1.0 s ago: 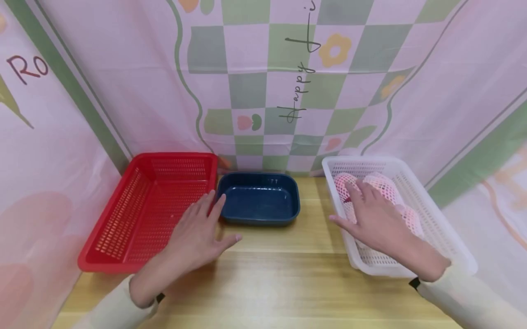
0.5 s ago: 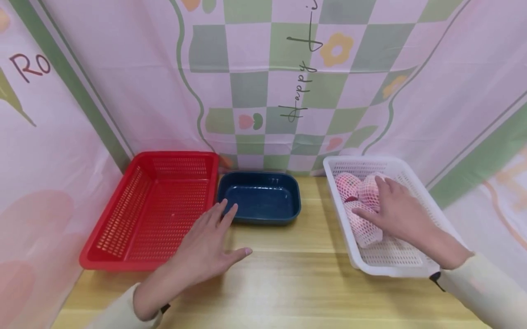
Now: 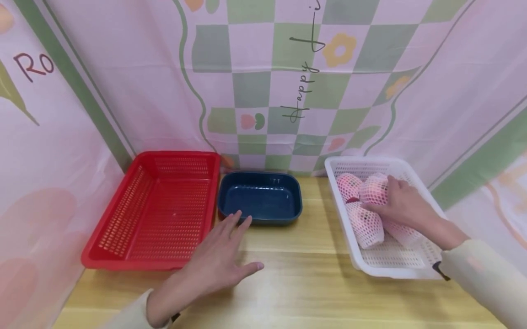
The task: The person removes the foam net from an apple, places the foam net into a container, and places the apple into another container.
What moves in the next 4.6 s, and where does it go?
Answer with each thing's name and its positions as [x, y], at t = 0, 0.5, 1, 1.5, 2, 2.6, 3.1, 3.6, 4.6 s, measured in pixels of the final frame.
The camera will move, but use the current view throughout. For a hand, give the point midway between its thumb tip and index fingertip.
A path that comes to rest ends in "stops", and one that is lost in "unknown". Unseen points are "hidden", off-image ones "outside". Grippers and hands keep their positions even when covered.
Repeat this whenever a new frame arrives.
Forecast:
red apple: [375, 191] [375, 191] [376, 188] [376, 188] [378, 185] [361, 192] [335, 213] [316, 238] [295, 262]
white foam net: [375, 191] [375, 191] [376, 188] [376, 188] [378, 185] [361, 192] [334, 212] [314, 238] [294, 261]
left hand: [268, 239] [275, 248] [280, 254] [277, 255] [278, 262] [278, 262] [278, 261] [278, 259] [282, 255]
right hand: [389, 194] [391, 193] [390, 194] [389, 197] [390, 190] [369, 194] [343, 212] [325, 238] [304, 262]

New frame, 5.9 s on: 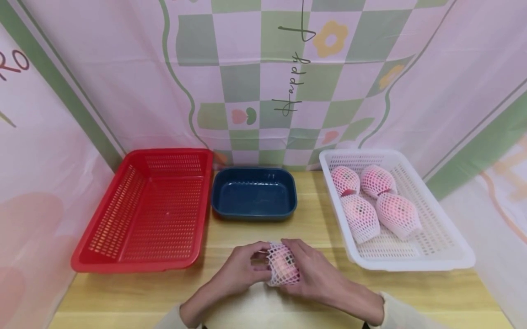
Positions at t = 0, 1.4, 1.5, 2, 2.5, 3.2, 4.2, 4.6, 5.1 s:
red apple: [283, 265] [270, 265] [270, 266] [266, 263] [261, 261] [258, 260] [237, 243] [230, 234] [206, 209]
white foam net: [282, 265] [275, 265] [276, 265] [274, 264] [274, 261] [282, 231] [275, 192] [272, 183] [268, 186]
left hand: [285, 262] [281, 263] [281, 263] [278, 261] [278, 258] [276, 257] [256, 241] [249, 230] [223, 205]
right hand: [291, 264] [280, 261] [281, 262] [286, 261] [295, 260] [304, 234] [293, 187] [288, 177] [282, 180]

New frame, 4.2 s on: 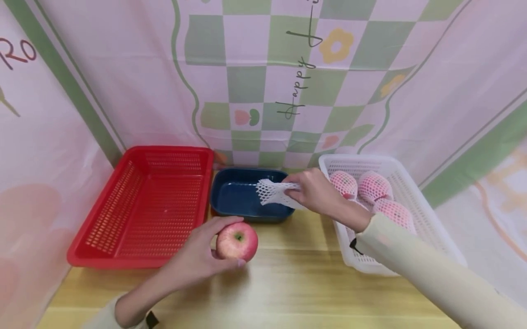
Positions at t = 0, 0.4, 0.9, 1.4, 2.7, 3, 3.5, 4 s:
red apple: [237, 242] [230, 233] [208, 208] [184, 181] [160, 175] stops
white foam net: [276, 193] [273, 184] [268, 187] [263, 188] [268, 189] stops
left hand: [256, 241] [249, 230] [225, 204] [200, 175] [178, 171] [173, 172] stops
right hand: [294, 188] [288, 179] [282, 181] [276, 182] [288, 177] [297, 178] [322, 182] [349, 186]

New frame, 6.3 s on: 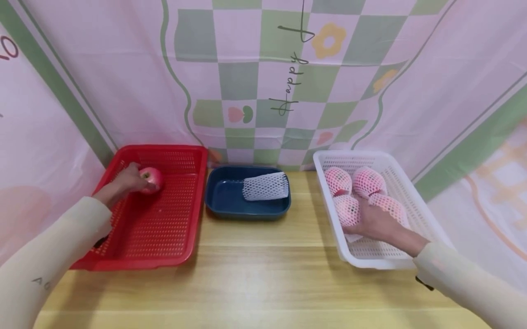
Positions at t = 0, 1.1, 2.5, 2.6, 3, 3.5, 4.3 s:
red apple: [348, 212] [348, 207] [346, 201] [343, 202] [327, 213] [310, 231] [292, 252]
white foam net: [348, 215] [348, 208] [348, 200] [344, 200] [328, 211] [310, 230] [291, 251]
left hand: [158, 176] [160, 174] [188, 178] [191, 179] [201, 182] [217, 191] [239, 213]
right hand: [359, 212] [358, 207] [354, 202] [350, 204] [334, 217] [322, 234] [306, 253]

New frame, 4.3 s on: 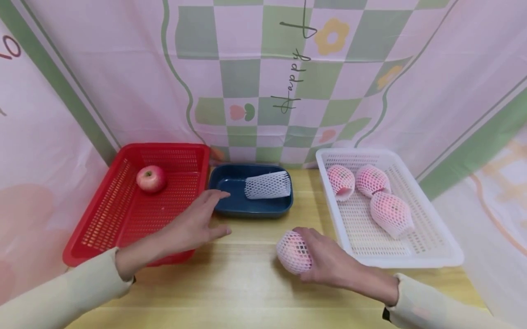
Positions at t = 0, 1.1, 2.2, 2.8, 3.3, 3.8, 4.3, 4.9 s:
red apple: [295, 252] [292, 262] [290, 262] [289, 263] [285, 261] [283, 261] [277, 256] [265, 253]
white foam net: [293, 252] [291, 262] [289, 262] [288, 263] [288, 265] [289, 266] [288, 259] [289, 247]
left hand: [241, 212] [263, 242] [289, 253] [296, 257] [297, 258] [296, 260] [291, 254] [284, 252]
right hand: [308, 253] [304, 263] [303, 259] [300, 260] [298, 257] [299, 259] [302, 254] [310, 244]

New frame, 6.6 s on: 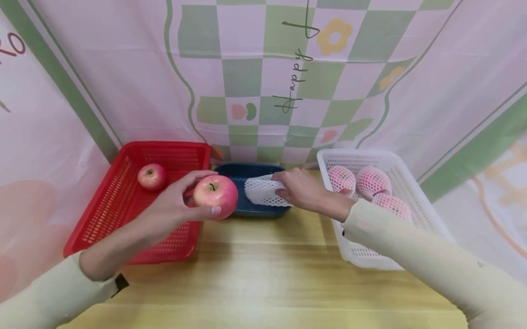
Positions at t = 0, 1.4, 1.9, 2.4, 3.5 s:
red apple: [216, 196] [179, 171] [180, 175] [182, 177] [186, 177]
left hand: [229, 192] [194, 160] [191, 167] [194, 170] [198, 173]
right hand: [286, 189] [289, 201] [310, 195] [338, 185] [399, 196]

